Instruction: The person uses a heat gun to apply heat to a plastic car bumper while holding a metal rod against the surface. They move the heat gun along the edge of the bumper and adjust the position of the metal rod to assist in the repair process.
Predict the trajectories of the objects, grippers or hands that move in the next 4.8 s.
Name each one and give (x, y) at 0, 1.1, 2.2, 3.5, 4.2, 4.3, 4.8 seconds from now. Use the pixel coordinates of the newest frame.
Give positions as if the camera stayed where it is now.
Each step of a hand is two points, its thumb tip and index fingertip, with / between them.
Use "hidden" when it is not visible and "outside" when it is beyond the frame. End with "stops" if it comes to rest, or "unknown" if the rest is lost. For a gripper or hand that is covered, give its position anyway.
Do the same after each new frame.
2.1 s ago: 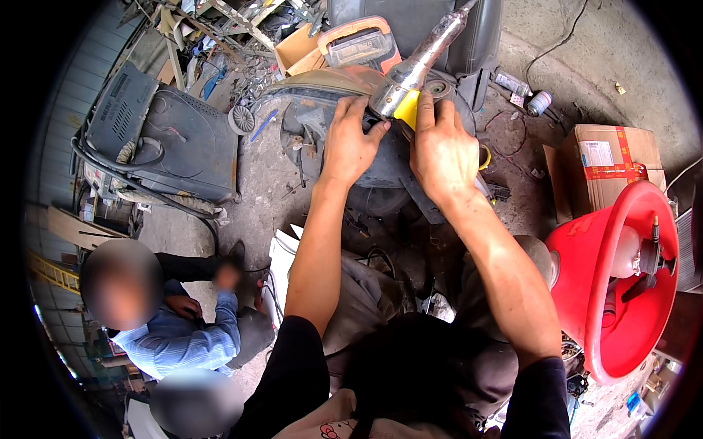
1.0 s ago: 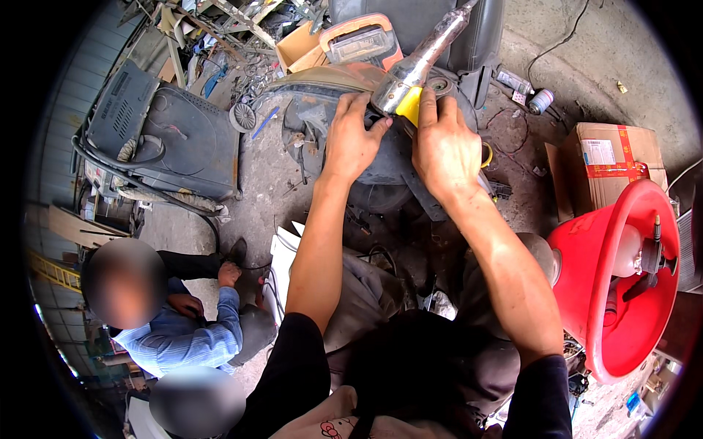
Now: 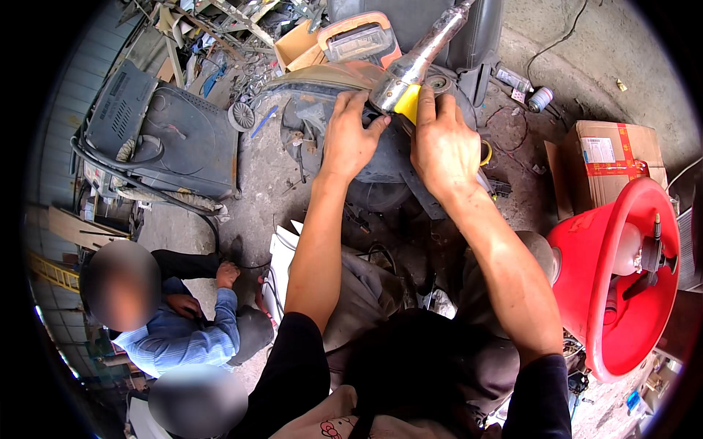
heat gun with yellow handle: (404, 79) (404, 79) (435, 61) (512, 65) (577, 89) (588, 91) (606, 96)
flat black hand tool: (399, 122) (399, 123) (383, 131) (458, 219) (411, 244) (413, 240) hidden
right hand: (425, 127)/(429, 87) (427, 128)/(428, 86) (448, 119)/(465, 77) (503, 105)/(523, 84) (548, 114)/(572, 104) (556, 113)/(576, 107) (576, 115)/(585, 111)

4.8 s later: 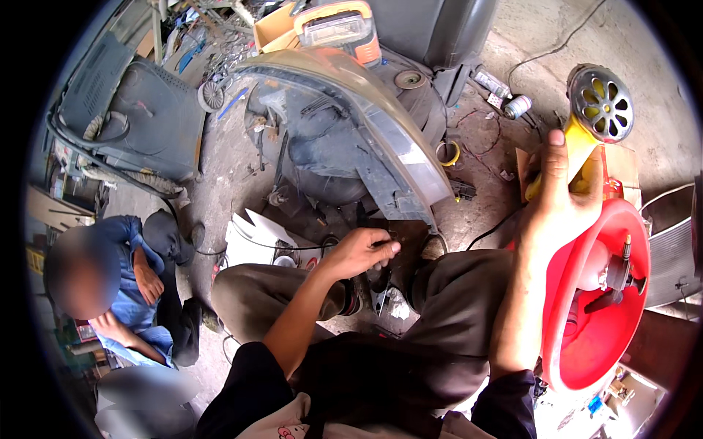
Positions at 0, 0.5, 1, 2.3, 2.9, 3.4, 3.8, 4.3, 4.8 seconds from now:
heat gun with yellow handle: (593, 112) (606, 130) (603, 127) (557, 125) (554, 102) (509, 154) (500, 158) (460, 159) (447, 156)
thin dark rod: hidden hidden hidden (300, 310) (237, 73) (314, 38) (321, 41) (312, 40) (319, 37)
left hand: (395, 243)/(388, 251) (427, 95)/(426, 86) (434, 109)/(432, 91) (327, 327)/(337, 316) (259, 93)/(290, 97) (326, 47)/(332, 51) (334, 58)/(337, 52) (331, 70)/(330, 67) (335, 70)/(333, 66)
right hand: (556, 128)/(566, 124) (566, 135)/(572, 139) (561, 140)/(571, 136) (520, 158)/(565, 143) (509, 130)/(516, 117) (495, 201)/(503, 179) (486, 195)/(487, 185) (433, 199)/(451, 177) (419, 195)/(435, 169)

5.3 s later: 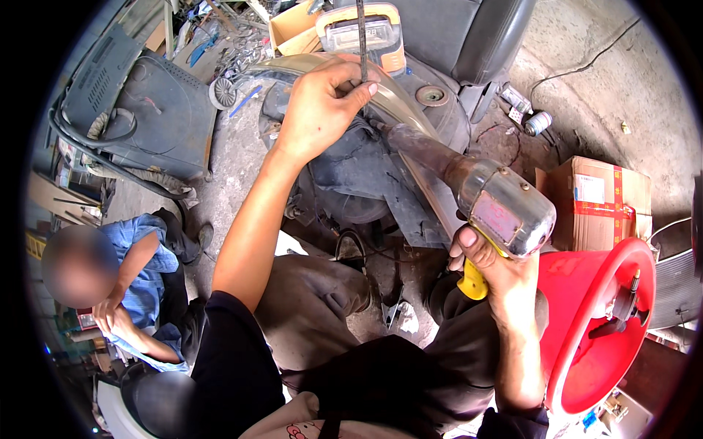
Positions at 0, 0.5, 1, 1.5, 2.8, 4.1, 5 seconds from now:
thin dark rod: (362, 50) (374, 48) (373, 48) (379, 47) (373, 47) (373, 47) (378, 50)
left hand: (376, 87)/(373, 78) (382, 81)/(369, 80) (381, 79)/(365, 78) (382, 76)/(370, 71) (377, 67)/(363, 64) (380, 68)/(369, 60) (383, 71)/(370, 63)

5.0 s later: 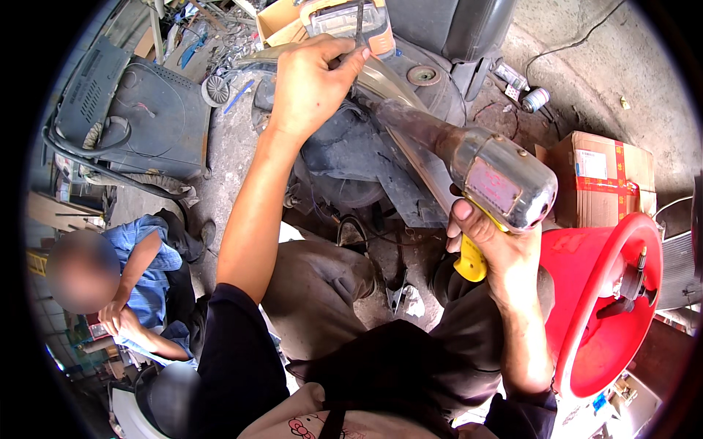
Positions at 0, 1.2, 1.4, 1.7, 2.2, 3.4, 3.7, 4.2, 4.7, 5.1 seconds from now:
heat gun with yellow handle: (484, 168) (487, 162) (487, 162) (489, 164) (489, 165) (479, 182) stops
right hand: (458, 213)/(463, 187) (468, 190)/(466, 189) (467, 190)/(465, 189) (468, 191)/(466, 188) (466, 197)/(466, 188) (458, 212)/(455, 206) unknown

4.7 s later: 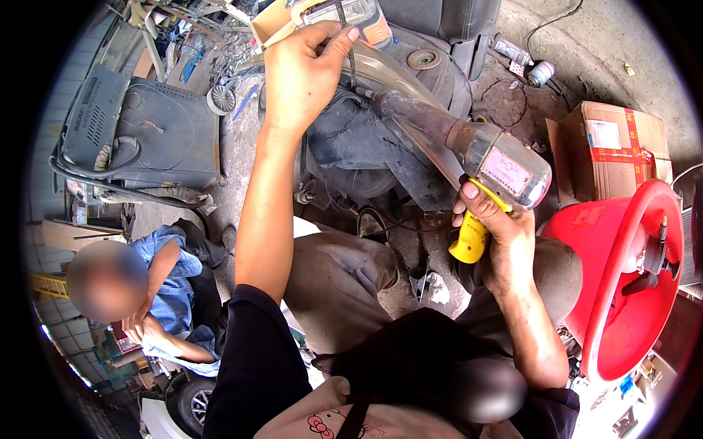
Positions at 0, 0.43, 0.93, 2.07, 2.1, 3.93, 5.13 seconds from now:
thin dark rod: (343, 22) (346, 22) (346, 21) (345, 22) (345, 23) (356, 25) (364, 25)
left hand: (355, 34)/(343, 34) (358, 35)/(347, 34) (355, 34)/(346, 33) (356, 36)/(346, 35) (356, 36)/(346, 35) (364, 37)/(353, 34) (370, 38)/(358, 33)

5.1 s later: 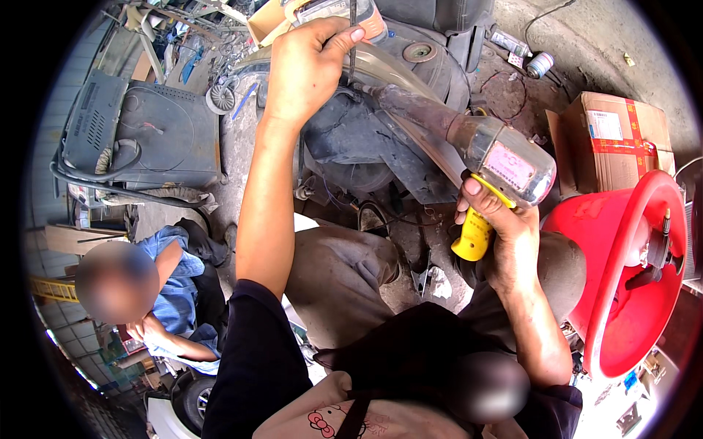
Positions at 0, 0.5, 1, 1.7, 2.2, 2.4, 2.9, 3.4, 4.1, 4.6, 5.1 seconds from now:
heat gun with yellow handle: (490, 150) (490, 150) (492, 151) (493, 152) (493, 154) (491, 155) (482, 167) stops
thin dark rod: (354, 20) (358, 21) (362, 22) (370, 22) (393, 6) (383, 2) (396, 10) (401, 11) (402, 12) (406, 18) (407, 19)
left hand: (361, 32)/(349, 28) (366, 34)/(354, 27) (367, 35)/(355, 28) (377, 39)/(361, 33) (397, 21)/(381, 20) (393, 22)/(380, 20) (399, 26)/(383, 20) (403, 27)/(387, 21) (405, 27)/(389, 21) (408, 31)/(390, 22) (411, 34)/(391, 23)
right hand: (470, 183)/(470, 179) (471, 183)/(471, 179) (471, 184)/(471, 179) (471, 186)/(470, 179) (469, 188)/(471, 182) (465, 191)/(467, 184) (460, 203)/(460, 189) stops

